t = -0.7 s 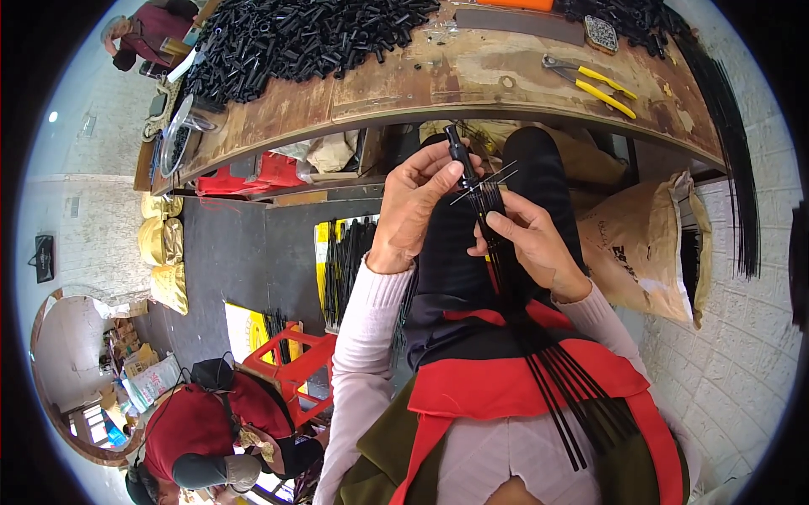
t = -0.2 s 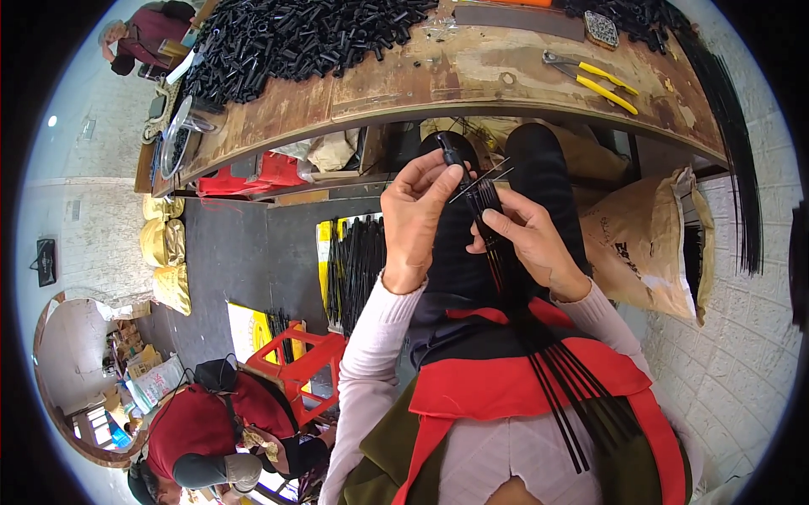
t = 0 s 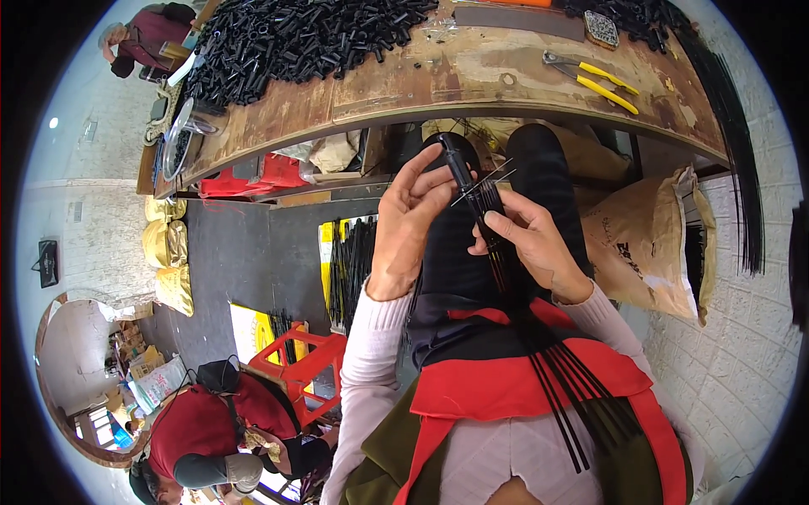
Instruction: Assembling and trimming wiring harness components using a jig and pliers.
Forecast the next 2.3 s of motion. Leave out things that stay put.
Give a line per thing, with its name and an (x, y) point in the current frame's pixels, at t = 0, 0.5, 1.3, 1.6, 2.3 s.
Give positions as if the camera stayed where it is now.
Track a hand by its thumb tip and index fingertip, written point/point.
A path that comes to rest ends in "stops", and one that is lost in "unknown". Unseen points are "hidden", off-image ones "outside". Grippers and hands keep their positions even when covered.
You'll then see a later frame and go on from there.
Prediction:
black rib bundle with plastic hub and tie wire: (489, 227) (486, 229) (464, 224) (450, 214) (450, 199)
left hand: (457, 189)/(437, 151) (459, 199)/(422, 146) (454, 210)/(446, 181) (436, 197)/(432, 168) (437, 193)/(429, 156)
right hand: (487, 215)/(471, 201) (484, 216)/(467, 204) (481, 218)/(468, 191) (465, 211)/(459, 194) (460, 198)/(456, 195)

